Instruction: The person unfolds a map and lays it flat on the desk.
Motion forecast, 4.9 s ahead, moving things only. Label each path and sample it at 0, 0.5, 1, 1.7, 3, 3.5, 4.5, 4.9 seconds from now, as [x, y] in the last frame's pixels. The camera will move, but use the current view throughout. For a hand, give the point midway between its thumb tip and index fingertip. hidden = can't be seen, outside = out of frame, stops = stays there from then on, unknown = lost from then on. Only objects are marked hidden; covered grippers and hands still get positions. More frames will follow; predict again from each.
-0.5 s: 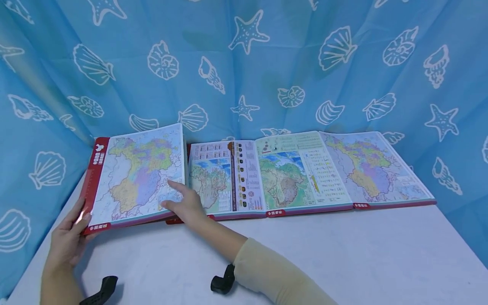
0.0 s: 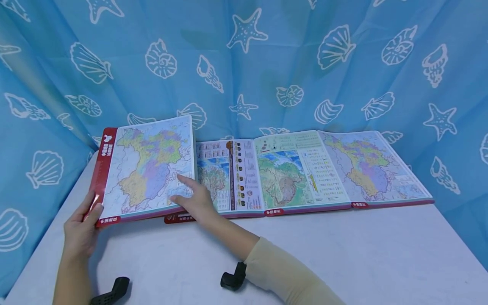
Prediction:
folding map with red edge: [145, 170] [155, 166] [174, 164] [202, 166] [214, 165] [224, 163] [237, 161] [245, 160]
left hand: [107, 193] [113, 187] [131, 184] [161, 183] [174, 188] [176, 190] [180, 193] [180, 193]
right hand: [180, 184] [190, 181] [208, 180] [236, 181] [250, 171] [260, 164] [286, 154] [301, 149]

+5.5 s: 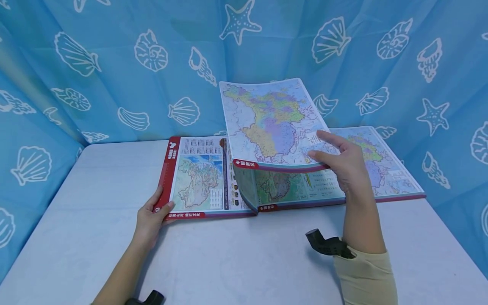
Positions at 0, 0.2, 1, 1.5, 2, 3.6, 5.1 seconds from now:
folding map with red edge: [248, 155] [254, 155] [272, 152] [279, 151] [289, 152] [294, 165] [293, 167]
right hand: [315, 140] [324, 138] [360, 133] [381, 136] [409, 141] [412, 166] [408, 175]

